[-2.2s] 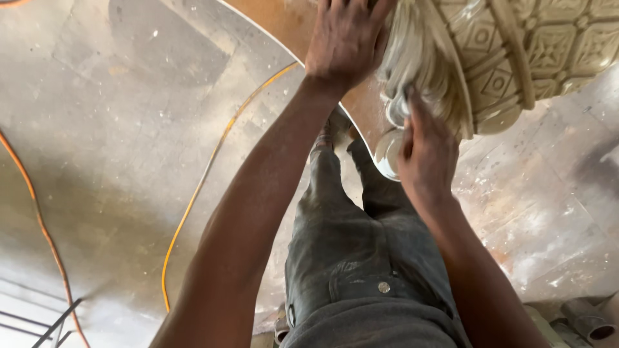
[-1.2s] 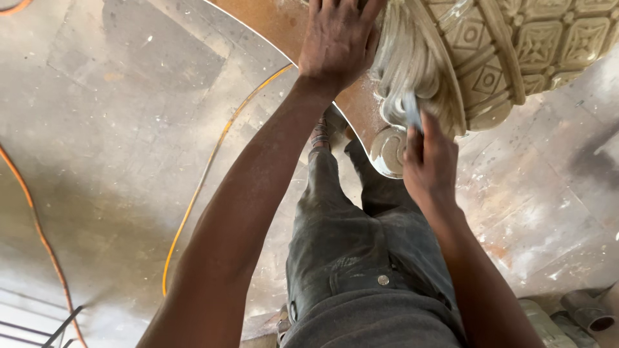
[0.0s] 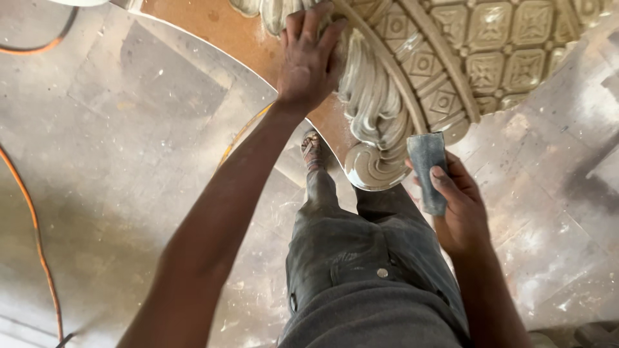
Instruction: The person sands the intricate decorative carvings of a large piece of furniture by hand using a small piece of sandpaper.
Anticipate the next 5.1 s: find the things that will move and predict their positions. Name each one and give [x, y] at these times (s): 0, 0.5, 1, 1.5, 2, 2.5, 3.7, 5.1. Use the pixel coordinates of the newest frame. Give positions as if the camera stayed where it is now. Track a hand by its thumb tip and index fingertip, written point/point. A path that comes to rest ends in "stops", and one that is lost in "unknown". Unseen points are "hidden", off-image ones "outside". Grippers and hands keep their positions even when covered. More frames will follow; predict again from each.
folded blue-grey sandpaper: [428, 172] [428, 131] [412, 178] [396, 187] [390, 175] [375, 183] [412, 195] [519, 52]
left hand: [336, 53]/[343, 26] [425, 144]/[425, 134] [416, 173]/[419, 170] [420, 166]/[419, 168] [413, 144]/[422, 146] [400, 166]/[400, 162] [402, 176]/[394, 171] [447, 69]/[433, 53]
right hand: [430, 174]/[424, 150] [435, 149]/[434, 138] [421, 181]/[416, 169] [422, 173]/[438, 167] [418, 158]/[428, 153] [404, 185]/[412, 169] [433, 186]/[412, 158] [510, 53]/[505, 44]

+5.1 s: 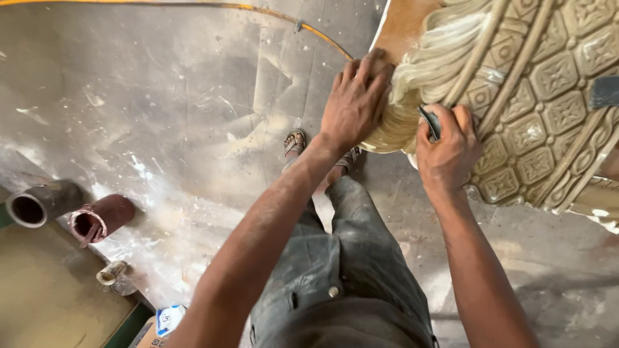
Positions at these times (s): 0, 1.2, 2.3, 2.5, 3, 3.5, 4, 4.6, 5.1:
folded blue-grey sandpaper: [430, 123] [475, 95] [544, 90] [469, 92] [513, 86] [466, 100] [457, 90] [474, 80] [470, 75]
left hand: [384, 87]/[387, 62] [425, 89]/[427, 62] [422, 86]/[424, 56] [420, 82]/[422, 55] [420, 83]/[420, 58] [413, 83]/[413, 63] [409, 84]/[409, 63] [414, 88]/[414, 59] [408, 83]/[407, 55]
right hand: [425, 119]/[430, 108] [477, 88]/[468, 84] [479, 91]/[488, 96] [473, 97]/[479, 100] [522, 95]/[522, 93] [465, 102]/[474, 102] [449, 92]/[463, 93] [466, 79]/[471, 87] [490, 87]/[508, 78]

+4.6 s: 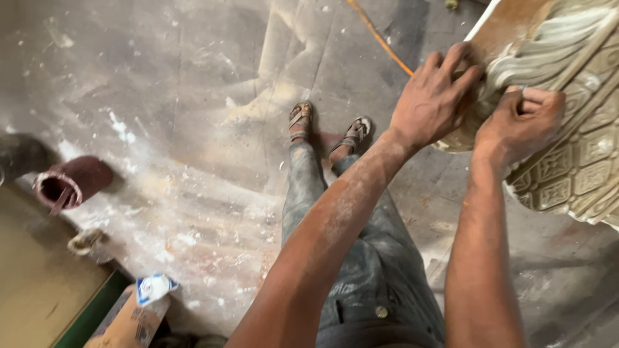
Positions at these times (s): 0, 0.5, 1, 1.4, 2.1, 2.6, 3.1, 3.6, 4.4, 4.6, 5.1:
folded blue-grey sandpaper: [522, 98] [519, 92] [515, 86] [513, 99] [505, 105] [494, 106] [500, 116] [503, 123] [525, 126] [488, 126] [520, 120]
left hand: [469, 100]/[478, 70] [461, 93]/[469, 64] [458, 89]/[464, 62] [462, 86]/[467, 59] [459, 85]/[461, 60] [467, 92]/[473, 67] [454, 90]/[461, 76] [449, 89]/[458, 73] stops
right hand: [512, 94]/[519, 104] [529, 105]/[551, 98] [511, 92]/[522, 92] [511, 101]/[519, 100] [498, 100]/[503, 98] [503, 101]/[498, 107] [490, 115]/[492, 109] [486, 140]/[490, 122] [509, 136]/[501, 130] [498, 137]/[487, 128] [535, 120]/[518, 113]

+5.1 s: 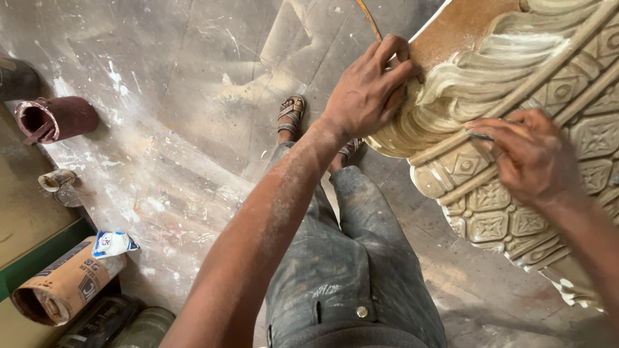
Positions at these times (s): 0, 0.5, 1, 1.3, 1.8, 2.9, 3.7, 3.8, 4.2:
folded blue-grey sandpaper: [481, 136] [466, 135] [467, 144] [451, 139] [412, 119] [450, 149] [433, 140] [445, 138] [445, 137]
left hand: [405, 84]/[418, 71] [407, 85]/[417, 72] [403, 88]/[415, 74] [401, 91]/[413, 74] [400, 91]/[412, 74] [391, 83]/[405, 69] [399, 79]/[410, 64] [400, 82]/[413, 64] [401, 79]/[412, 58]
right hand: [494, 138]/[480, 129] [473, 145]/[458, 132] [453, 152]/[439, 145] [441, 147]/[428, 135] [420, 137]/[412, 117] [463, 150]/[449, 145] [430, 146]/[420, 141] [444, 147]/[431, 145] [443, 150]/[435, 146]

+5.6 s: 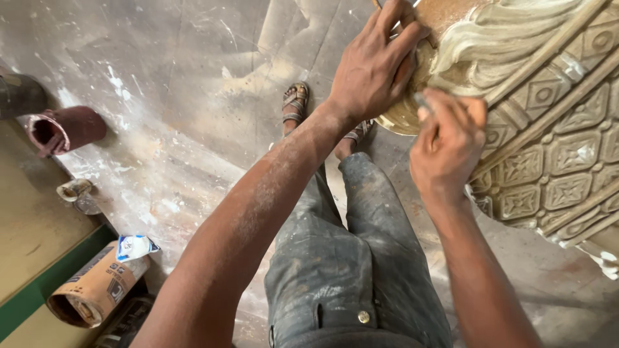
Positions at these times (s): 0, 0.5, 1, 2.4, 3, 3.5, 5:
folded blue-grey sandpaper: [424, 102] [409, 121] [420, 100] [467, 121] [448, 108] [502, 123] [427, 116]
left hand: [409, 59]/[421, 36] [410, 52]/[426, 30] [411, 52]/[425, 32] [414, 51]/[424, 28] [414, 39]/[421, 16] [413, 36]/[421, 12] [406, 44]/[417, 19]
right hand: [428, 115]/[421, 109] [415, 125]/[411, 108] [427, 116]/[424, 102] [457, 100]/[469, 98] [443, 93]/[444, 88] [499, 101]/[497, 91] [413, 109]/[419, 106]

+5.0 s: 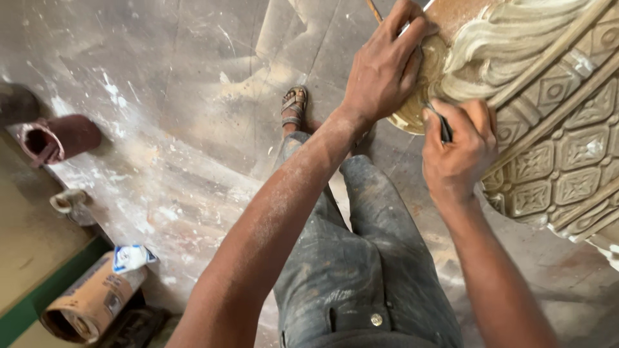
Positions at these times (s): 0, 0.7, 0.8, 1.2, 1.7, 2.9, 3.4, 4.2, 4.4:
folded blue-grey sandpaper: [440, 124] [426, 111] [429, 114] [427, 127] [419, 135] [391, 111] [449, 149] [415, 145] [452, 137]
left hand: [419, 55]/[430, 31] [416, 49]/[424, 28] [417, 48]/[425, 26] [415, 49]/[422, 27] [410, 55]/[422, 38] [398, 40]/[411, 40] [407, 55]/[415, 57] [415, 50]/[421, 48] [416, 50]/[422, 45]
right hand: [426, 117]/[432, 114] [426, 110]/[428, 103] [428, 109]/[430, 103] [422, 122]/[437, 117] [419, 141]/[422, 123] [396, 130]/[404, 100] [456, 152]/[455, 138] [425, 154]/[427, 143] [452, 143]/[455, 137]

